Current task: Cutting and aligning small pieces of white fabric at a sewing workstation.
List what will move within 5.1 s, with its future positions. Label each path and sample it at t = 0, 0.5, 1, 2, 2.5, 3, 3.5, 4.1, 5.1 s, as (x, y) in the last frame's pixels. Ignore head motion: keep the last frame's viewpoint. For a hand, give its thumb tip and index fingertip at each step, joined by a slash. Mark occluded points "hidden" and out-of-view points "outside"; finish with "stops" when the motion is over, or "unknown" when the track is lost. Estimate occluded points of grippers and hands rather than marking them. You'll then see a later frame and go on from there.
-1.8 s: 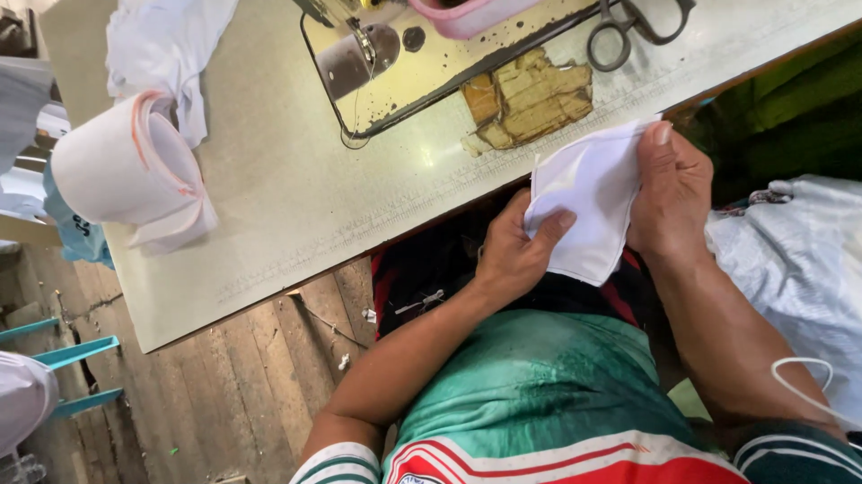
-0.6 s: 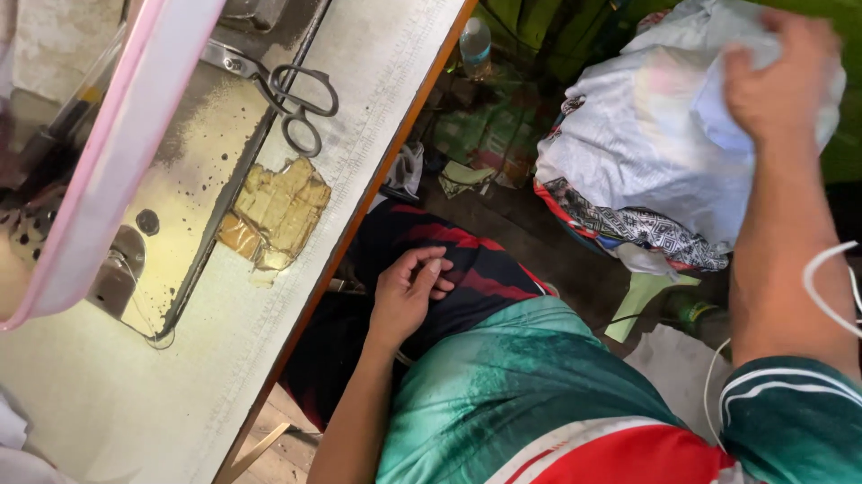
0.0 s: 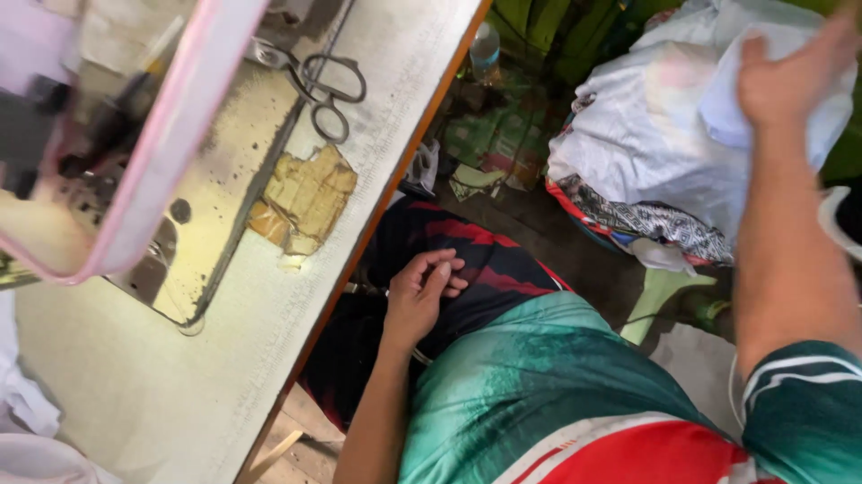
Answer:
left hand: (445, 263)/(454, 253) (450, 252)/(457, 242) (459, 272)/(466, 258) outside (52, 316)/outside outside outside outside outside

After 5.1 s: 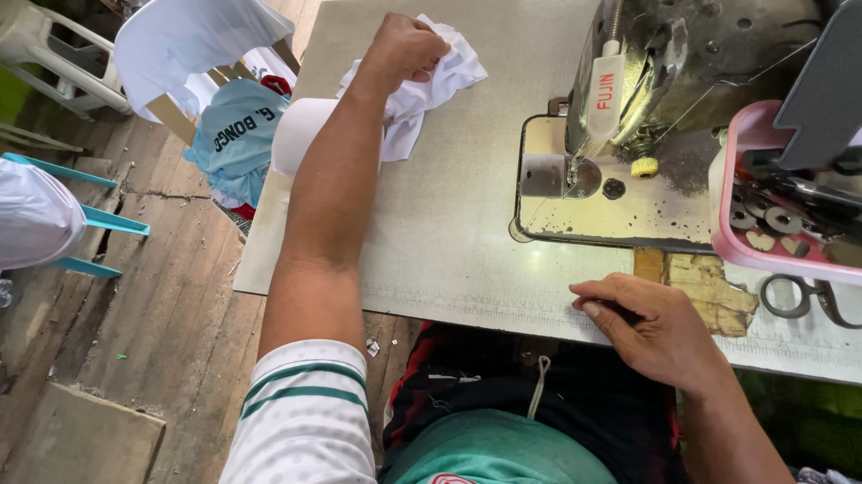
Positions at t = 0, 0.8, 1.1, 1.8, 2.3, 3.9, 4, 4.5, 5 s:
white fabric rectangle: (438, 60) (501, 148) (486, 253) (506, 285) (528, 266) (536, 263) (535, 266) (545, 241) (545, 241)
left hand: (434, 56)/(443, 52) (448, 140)/(464, 148) (458, 228)/(461, 234) (502, 241)/(490, 228) (524, 188)/(537, 191) (556, 241)/(565, 205) (554, 228)/(563, 197) (451, 126)/(449, 101) (308, 107)/(299, 76)
right hand: (587, 307)/(569, 292) (593, 308)/(578, 293) (580, 276)/(555, 253) (564, 313)/(543, 277) (540, 336)/(535, 300) (606, 178)/(630, 186) (629, 163)/(661, 185) (626, 159)/(649, 154) (621, 151)/(645, 156)

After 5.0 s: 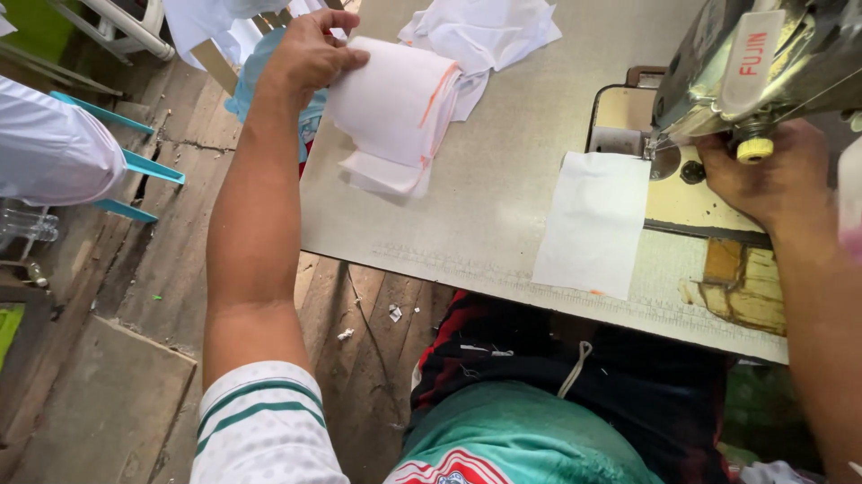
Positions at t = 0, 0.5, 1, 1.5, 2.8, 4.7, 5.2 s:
white interfacing sheet: (391, 97) (374, 29) (566, 238) (591, 243) (604, 228) (604, 214) (605, 213)
left hand: (366, 60)/(359, 26) outside (544, 232)/(567, 189) (571, 217)/(596, 194) (603, 182)/(611, 172) (621, 217)/(646, 183) (620, 216)/(646, 179)
right hand: (702, 132)/(726, 139) (703, 148)/(731, 156) (630, 299)/(595, 273) (639, 291)/(604, 275) (642, 269)/(627, 255) (698, 151)/(722, 152) (717, 142)/(730, 138)

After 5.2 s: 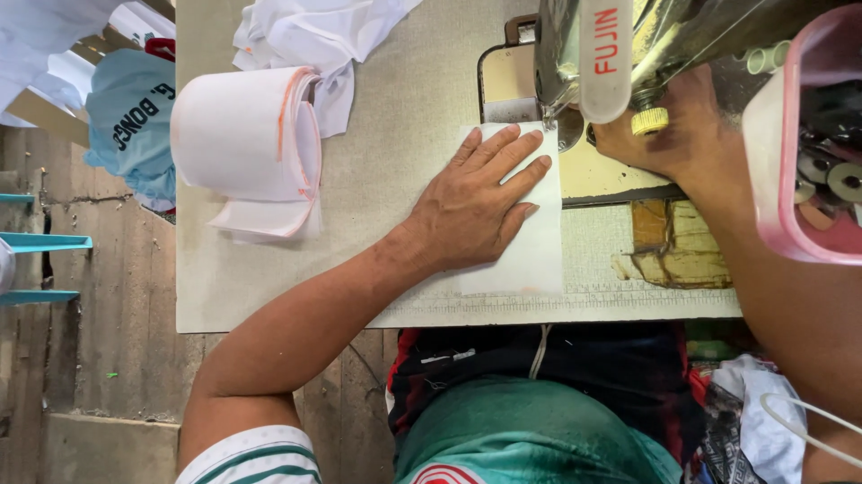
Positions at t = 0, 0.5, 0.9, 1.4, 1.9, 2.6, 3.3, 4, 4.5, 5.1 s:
white fabric rectangle: (526, 278) (526, 278) (526, 278) (526, 278) (526, 278) (526, 278) (526, 278) (529, 247) hidden hidden
white interfacing sheet: (512, 210) (508, 207) (508, 201) (506, 216) (507, 211) (514, 199) (508, 193) (507, 170) stops
left hand: (528, 209)/(544, 163) (529, 207)/(544, 163) (530, 214)/(543, 162) (531, 308)/(543, 244) (529, 223)/(540, 220) (499, 238)/(513, 239) (507, 284)/(535, 207) (506, 256)/(538, 175) (510, 240)/(546, 198) (517, 241)/(547, 214)
right hand: (608, 101)/(619, 96) (616, 96)/(626, 83) (611, 109)/(595, 105) (570, 247)/(561, 238) (563, 241)/(564, 205) (569, 247)/(569, 214) (558, 247)/(557, 215) (554, 241)/(555, 189) (565, 285)/(572, 233) (564, 288)/(577, 243)

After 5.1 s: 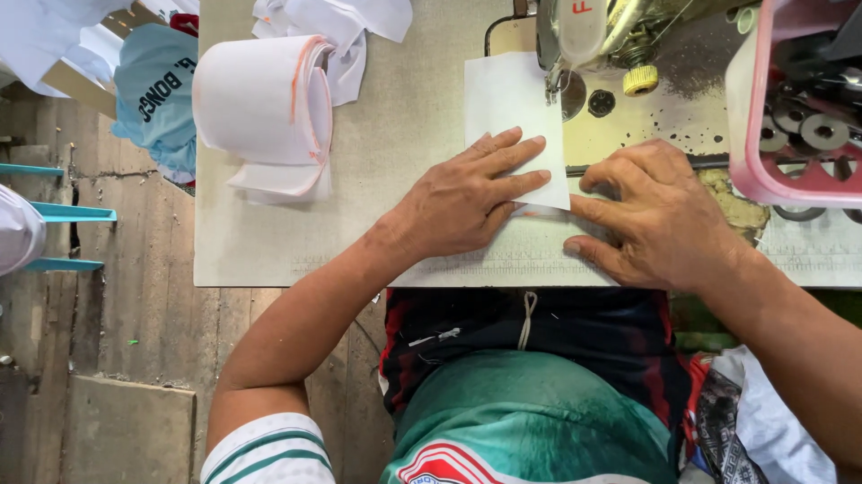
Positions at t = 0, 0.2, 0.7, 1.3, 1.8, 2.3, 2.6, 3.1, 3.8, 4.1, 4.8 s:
white interfacing sheet: (516, 130) (515, 130) (514, 130) (508, 128) (508, 110) (506, 75) (508, 79) (508, 79) (507, 62) (504, 49) (498, 34)
left hand: (518, 203)/(547, 177) (516, 203)/(547, 178) (522, 202)/(548, 177) (532, 188)/(537, 173) (531, 181)/(545, 141) (523, 139)/(542, 104) (534, 147)/(540, 123) (527, 141)/(517, 147) (516, 162)/(541, 135) (516, 147)/(543, 118) (496, 112)/(520, 74)
right hand: (559, 246)/(574, 203) (559, 244)/(573, 204) (560, 240)/(572, 204) (573, 226)/(553, 188) (562, 206)/(551, 170) (561, 171)/(547, 132) (572, 161)/(556, 109) (571, 153)/(556, 116) (563, 166)/(558, 130) (564, 157)/(559, 111) (572, 152)/(565, 116)

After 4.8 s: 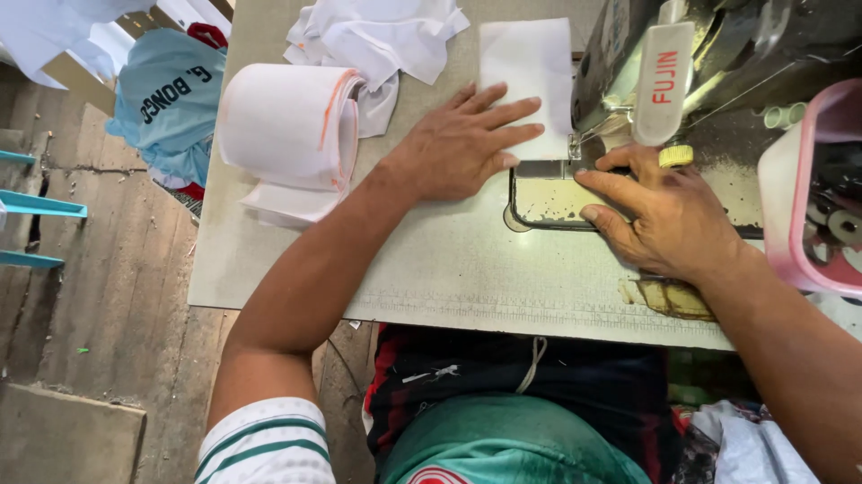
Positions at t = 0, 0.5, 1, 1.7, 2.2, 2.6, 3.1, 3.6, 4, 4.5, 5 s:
white fabric rectangle: hidden hidden hidden hidden hidden hidden (543, 207) (532, 206) (516, 198) (498, 191) (511, 190)
white interfacing sheet: (525, 91) (487, 155) (498, 188) (504, 191) (506, 179) (505, 177) (505, 167) (503, 165) (506, 159) (513, 159) (515, 162)
left hand: (517, 163)/(541, 130) (535, 198)/(544, 170) (541, 209)/(551, 175) (545, 216)/(558, 179) (545, 203)/(559, 165) (545, 229)/(557, 191) (535, 192)/(548, 191) (514, 184)/(552, 183) (524, 168)/(552, 172) (511, 165)/(541, 166) (500, 162)/(535, 166)
right hand: (587, 208)/(583, 173) (595, 200)/(590, 180) (596, 198)/(591, 178) (595, 197)/(589, 184) (578, 225)/(576, 203) (574, 219)/(574, 208) (575, 228)/(587, 208) (566, 240)/(564, 220) (548, 263)/(539, 217) (507, 284)/(482, 227) (462, 296)/(439, 248)

